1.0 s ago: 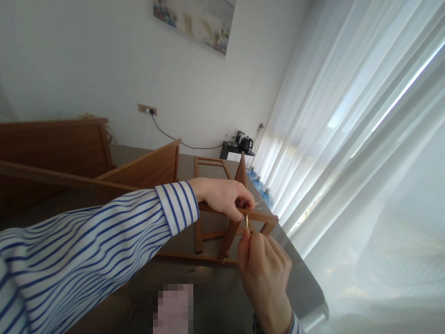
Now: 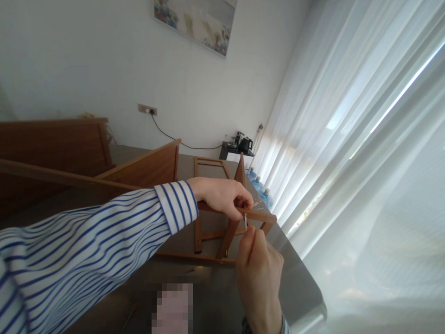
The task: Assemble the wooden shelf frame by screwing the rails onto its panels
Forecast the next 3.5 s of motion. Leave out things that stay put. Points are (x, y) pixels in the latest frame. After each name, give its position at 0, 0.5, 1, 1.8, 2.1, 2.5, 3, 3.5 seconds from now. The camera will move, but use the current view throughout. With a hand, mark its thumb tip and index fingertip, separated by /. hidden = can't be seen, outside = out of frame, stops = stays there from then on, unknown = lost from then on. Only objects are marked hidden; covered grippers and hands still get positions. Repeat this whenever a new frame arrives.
right hand: (252, 232)/(246, 250) (247, 244)/(250, 231) (253, 241)/(247, 235) (247, 240)/(256, 237) (245, 240)/(257, 240) (243, 240)/(257, 243) (243, 240)/(251, 246) (239, 279)/(239, 285)

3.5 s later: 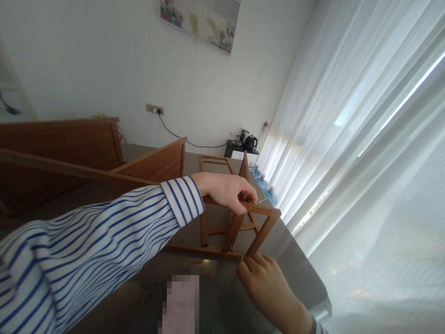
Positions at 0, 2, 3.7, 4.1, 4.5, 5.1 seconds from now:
wooden shelf frame with panels: (152, 172) (140, 183) (150, 171) (151, 170) (154, 169) (162, 161)
left hand: (243, 213)/(251, 208) (206, 245)/(200, 247) (214, 240)/(203, 233) (214, 237)/(208, 230) (225, 234)/(226, 222) (231, 226)/(233, 216)

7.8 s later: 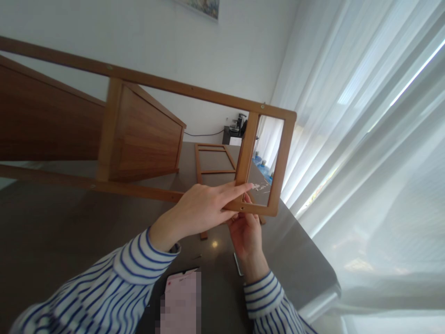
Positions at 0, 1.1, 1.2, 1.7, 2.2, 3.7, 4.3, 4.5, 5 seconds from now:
small metal screw: hidden hidden hidden (200, 257) (199, 257) (239, 207) stops
left hand: (239, 210)/(251, 185) (237, 210)/(245, 200) (237, 211)/(245, 201) (235, 210)/(241, 201) stops

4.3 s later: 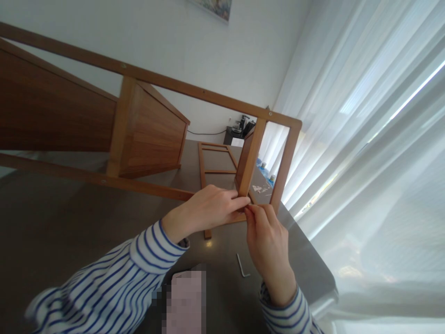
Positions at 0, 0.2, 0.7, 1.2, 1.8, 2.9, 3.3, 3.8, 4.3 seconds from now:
silver hex key: (241, 267) (241, 267) (241, 267) (241, 267) (242, 264) (248, 259) (251, 257) (254, 256) (252, 245)
right hand: (250, 213)/(247, 208) (248, 216)/(246, 209) (248, 217)/(245, 213) (246, 221)/(250, 213) (249, 274)/(250, 276) (249, 268)/(249, 273) (259, 270)/(253, 274) (256, 265)/(257, 273) (261, 260)/(254, 257)

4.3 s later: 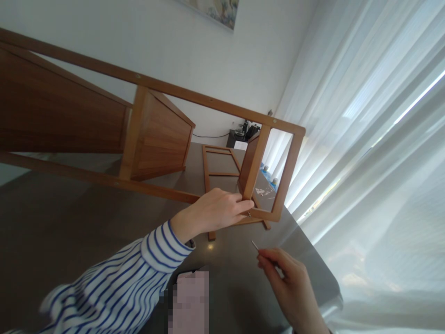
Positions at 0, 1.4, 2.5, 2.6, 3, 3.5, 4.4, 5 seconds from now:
silver hex key: (256, 247) (251, 221) stops
right hand: (264, 262)/(258, 259) (253, 241)/(249, 231) (248, 239)/(248, 229) (249, 237)/(249, 227) (257, 236)/(252, 226) (262, 249)/(252, 233) (250, 245)/(245, 234) (257, 235)/(252, 223)

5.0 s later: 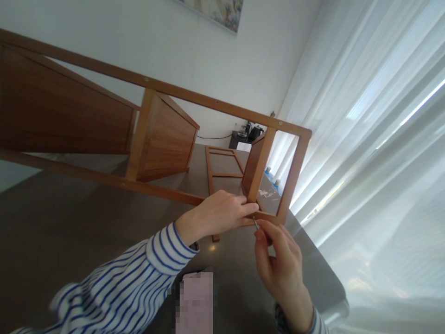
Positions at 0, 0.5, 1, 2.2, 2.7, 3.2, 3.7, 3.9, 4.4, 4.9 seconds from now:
right hand: (263, 237)/(258, 225) (258, 241)/(258, 241) (261, 237)/(260, 241) (255, 231)/(256, 230) (260, 243)/(251, 226) (255, 235)/(256, 250) (258, 251)/(246, 232) (255, 248)/(249, 238) (256, 234)/(252, 222) (258, 239)/(260, 248)

